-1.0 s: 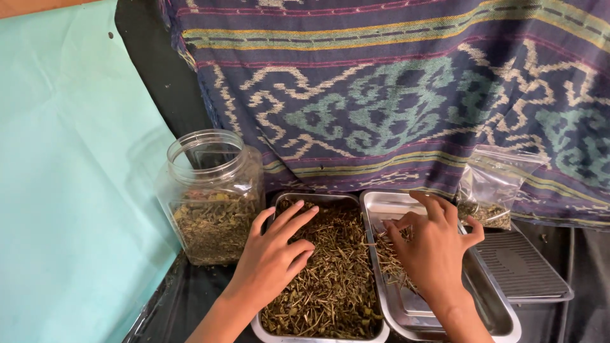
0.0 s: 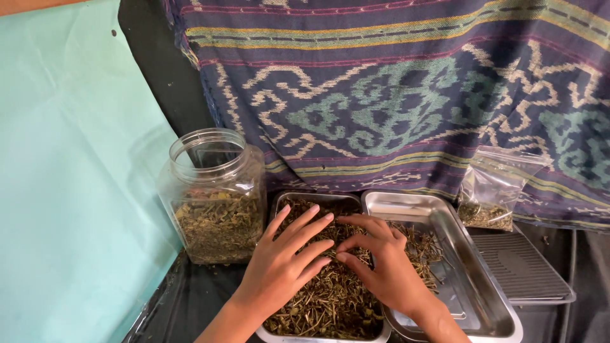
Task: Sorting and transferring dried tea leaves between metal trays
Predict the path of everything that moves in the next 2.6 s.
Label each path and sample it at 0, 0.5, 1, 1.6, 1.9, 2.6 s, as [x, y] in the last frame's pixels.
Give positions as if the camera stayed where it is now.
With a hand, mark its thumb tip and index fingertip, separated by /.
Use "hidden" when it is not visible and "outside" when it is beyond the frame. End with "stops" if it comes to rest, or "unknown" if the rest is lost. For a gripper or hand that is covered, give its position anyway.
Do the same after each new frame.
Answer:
thin dried tea stem: [335, 252] [334, 249] [381, 244] hidden hidden hidden
thin dried tea stem: hidden hidden hidden hidden [328, 229] [328, 249]
left hand: [328, 260]/[332, 242] [324, 254]/[324, 252] [314, 250]/[314, 251] [316, 252]/[314, 253] [313, 251]/[313, 253] [324, 255]/[325, 235]
right hand: [339, 256]/[337, 255] [345, 252]/[340, 251] [400, 231]/[394, 229] [340, 232]/[332, 221] [332, 232]/[330, 229] [338, 256]/[332, 252]

